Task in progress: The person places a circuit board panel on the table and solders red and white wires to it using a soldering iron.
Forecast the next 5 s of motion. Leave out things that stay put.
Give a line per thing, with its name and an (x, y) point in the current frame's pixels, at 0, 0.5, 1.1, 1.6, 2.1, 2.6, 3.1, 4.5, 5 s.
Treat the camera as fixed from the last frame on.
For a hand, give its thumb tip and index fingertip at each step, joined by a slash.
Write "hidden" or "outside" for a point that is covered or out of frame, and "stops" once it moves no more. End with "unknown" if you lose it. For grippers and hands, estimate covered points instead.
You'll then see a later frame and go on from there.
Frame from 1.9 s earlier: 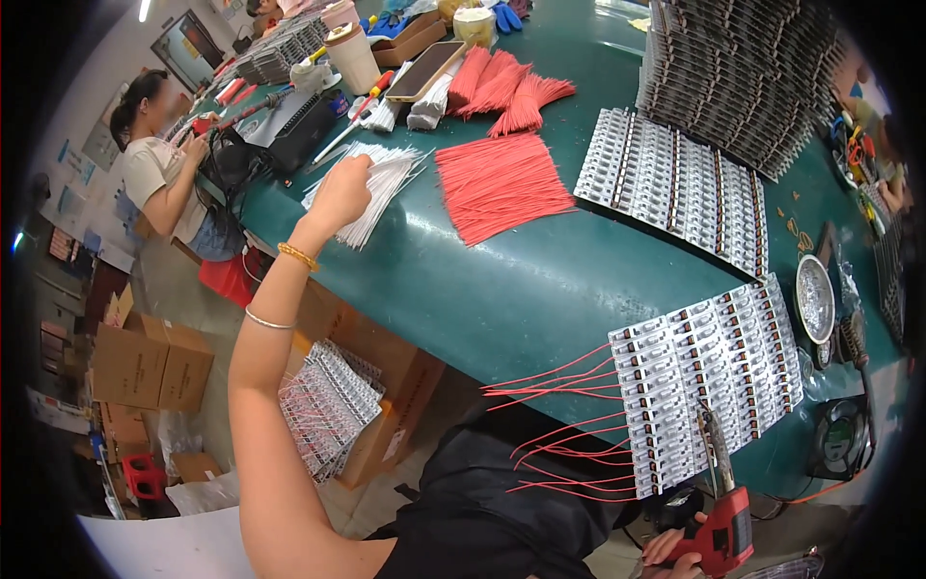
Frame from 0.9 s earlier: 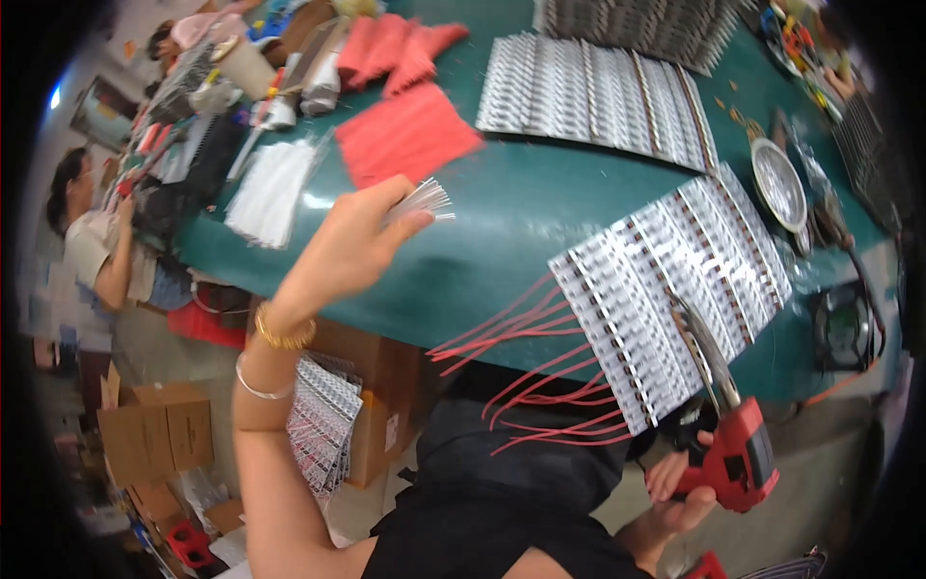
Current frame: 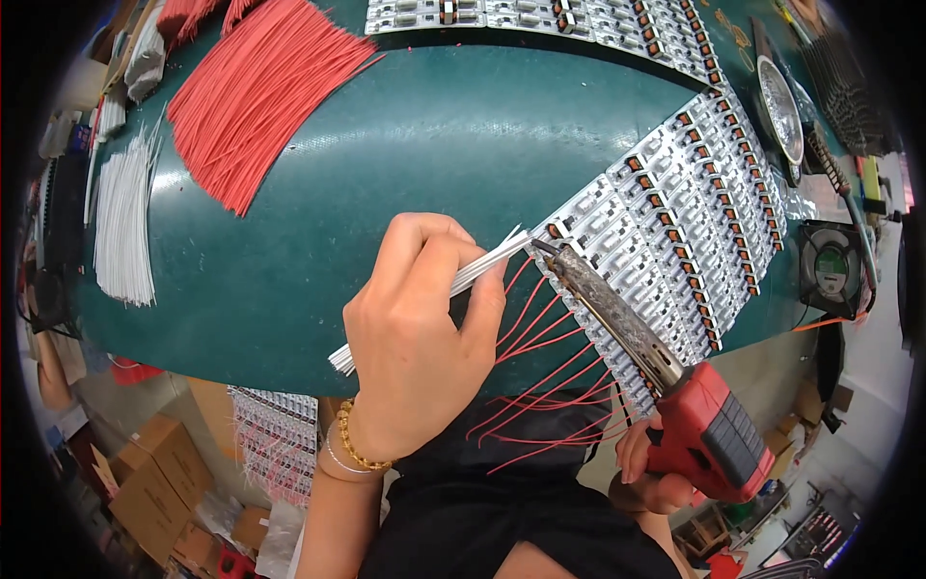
red soldering gun: (689, 392) (688, 395) (685, 401) (691, 404) (698, 414) (702, 415) (672, 397) (680, 412) (688, 422)
small bunch of white wires: (437, 294) (436, 294) (454, 314) (453, 314) (462, 324) (463, 324) (460, 321) (476, 335) (475, 336)
left hand: (484, 267)/(470, 265) (482, 265)/(471, 266) (491, 291)/(485, 288) (493, 281)/(487, 282) (504, 303)/(499, 305) (505, 302)/(498, 301) (505, 297)/(495, 293) (521, 314)/(514, 312) (523, 306)/(510, 309)
right hand: (685, 498)/(654, 406) (672, 511)/(658, 395) (678, 504)/(657, 408) (667, 508)/(658, 407) (684, 516)/(659, 408) (683, 513)/(661, 414) (662, 500)/(634, 423) (673, 508)/(644, 425) (672, 510)/(651, 415)

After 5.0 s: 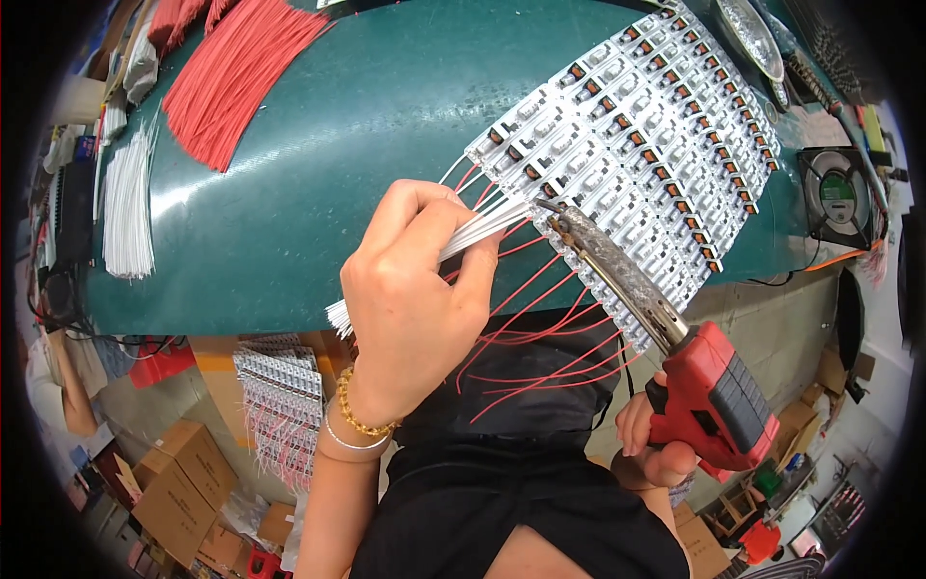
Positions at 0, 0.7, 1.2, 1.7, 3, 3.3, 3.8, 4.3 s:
red soldering gun: (694, 356) (706, 369) (706, 377) (692, 376) (695, 385) (694, 378) (704, 378) (709, 376)
small bunch of white wires: (434, 256) (447, 270) (445, 269) (445, 269) (471, 290) (470, 291) (471, 288) (460, 287)
left hand: (482, 222)/(468, 225) (495, 245)/(488, 244) (495, 245)/(483, 240) (496, 244)/(484, 239) (507, 269)/(501, 266) (507, 269)/(503, 263) (509, 264)/(506, 263) (496, 261)/(489, 256)
right hand: (685, 463)/(654, 354) (697, 474)/(663, 374) (695, 486)/(647, 449) (683, 484)/(640, 452) (696, 487)/(645, 454) (703, 476)/(648, 450) (698, 481)/(662, 373) (702, 477)/(669, 370)

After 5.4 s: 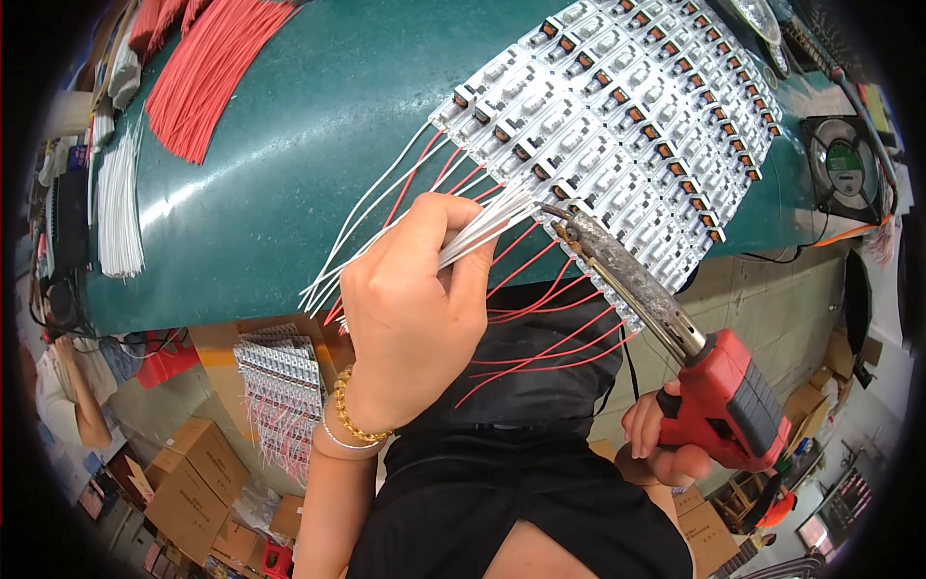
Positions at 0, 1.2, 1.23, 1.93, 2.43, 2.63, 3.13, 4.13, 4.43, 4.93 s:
red soldering gun: (712, 363) (716, 384) (714, 385) (715, 382) (722, 399) (708, 390) (705, 390) (707, 385) (710, 388) (731, 403)
small bunch of white wires: (441, 255) (461, 269) (463, 269) (476, 271) (484, 293) (485, 294) (486, 294) (493, 290) (491, 292) (498, 301)
left hand: (480, 230)/(469, 227) (496, 248)/(489, 244) (495, 249)/(488, 244) (499, 249)/(494, 241) (525, 267)/(511, 264) (521, 266)/(512, 262) (524, 263)/(514, 264) (531, 258)/(513, 265) (528, 258)/(511, 269) (533, 275)/(530, 269)
right hand: (708, 480)/(668, 357) (703, 495)/(664, 373) (701, 493)/(666, 372) (696, 492)/(669, 374) (707, 512)/(691, 391) (696, 503)/(660, 415) (690, 499)/(667, 385) (695, 483)/(667, 372) (697, 486)/(670, 374) (711, 497)/(687, 382)

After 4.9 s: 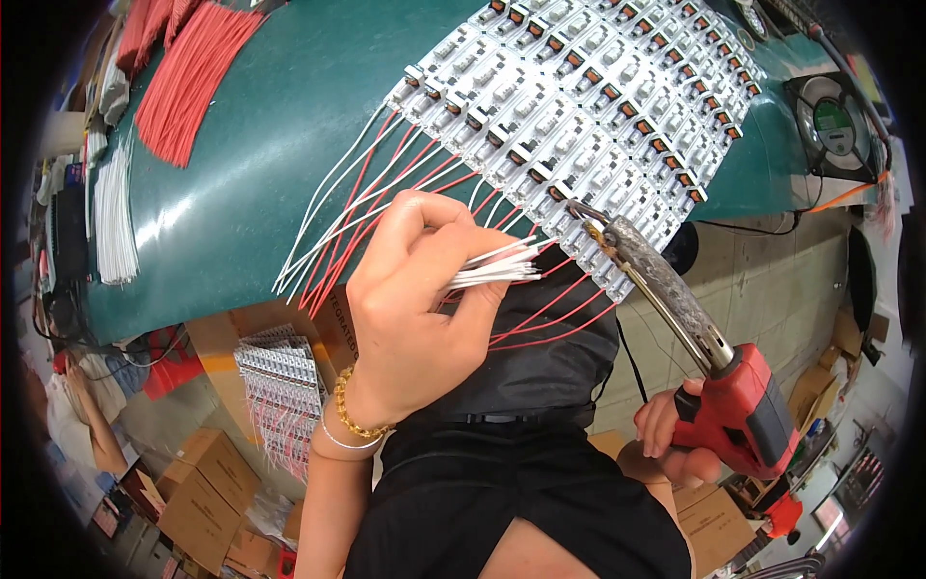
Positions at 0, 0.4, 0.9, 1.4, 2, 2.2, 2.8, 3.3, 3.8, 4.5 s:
red soldering gun: (731, 376) (699, 380) (707, 377) (735, 382) (697, 392) (710, 395) (735, 391) (729, 404) (708, 401) (725, 410)
small bunch of white wires: (462, 275) (469, 275) (471, 273) (480, 280) (487, 284) (490, 283) (361, 281) (498, 281) (520, 288) (524, 313)
left hand: (498, 246)/(491, 239) (504, 251)/(495, 249) (505, 249)/(493, 248) (522, 272)/(527, 252) (518, 271)/(518, 257) (519, 272)/(519, 258) (357, 263)/(382, 261) (532, 283)/(517, 276) (543, 282)/(533, 277) (554, 289)/(551, 277)
right hand: (715, 480)/(682, 357) (698, 490)/(669, 389) (695, 488)/(670, 367) (712, 487)/(688, 363) (678, 499)/(666, 425) (693, 496)/(681, 419) (713, 481)/(691, 378) (710, 495)/(692, 386) (692, 492)/(679, 405) (702, 509)/(694, 395)

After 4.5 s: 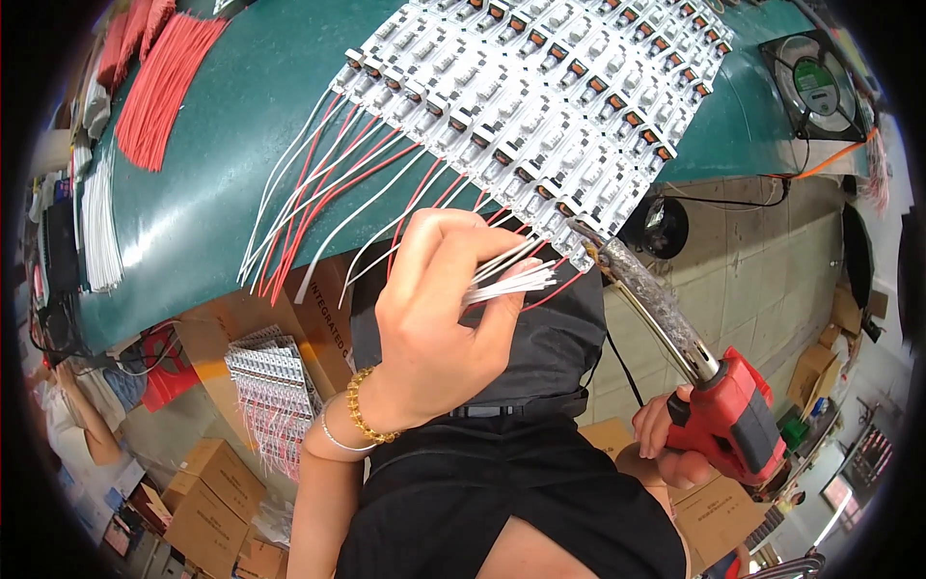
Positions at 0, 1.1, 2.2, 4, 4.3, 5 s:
red soldering gun: (719, 388) (725, 384) (700, 397) (714, 403) (703, 400) (786, 361)
small bunch of white wires: (485, 289) (480, 277) (497, 281) (513, 281) stops
left hand: (516, 263)/(510, 249) (502, 262)/(497, 253) (519, 269)/(516, 265) (537, 283)/(526, 279) stops
right hand: (700, 498)/(684, 373) (707, 487)/(678, 368) (680, 493)/(672, 418) (693, 492)/(686, 423) (688, 491)/(681, 421) (747, 468)/(740, 340)

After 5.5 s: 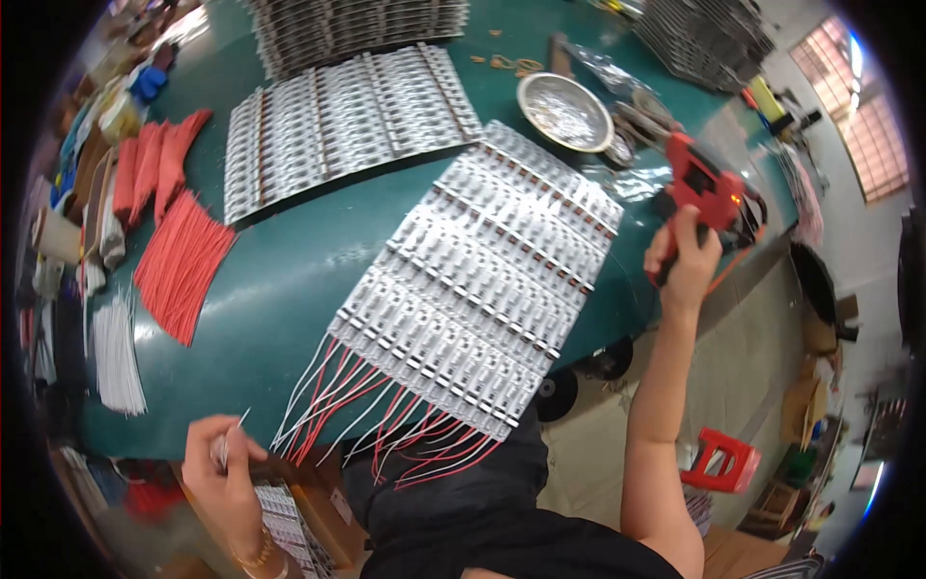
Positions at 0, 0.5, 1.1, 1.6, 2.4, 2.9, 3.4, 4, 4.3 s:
red soldering gun: (692, 166) (581, 283) (556, 286) (557, 290) (557, 298) (561, 300) (591, 324) (576, 331) (584, 331)
small bunch of white wires: (226, 444) (338, 276) (353, 278) (345, 278) (357, 293) (360, 294) (364, 296) (368, 301) (369, 301)
left hand: (227, 427)/(227, 421) (367, 266)/(354, 274) (371, 270)/(356, 273) (371, 268)/(354, 273) (378, 275)/(364, 279) unknown
right hand: (687, 202)/(675, 237) (624, 383)/(573, 323) (590, 368)/(560, 332) unknown

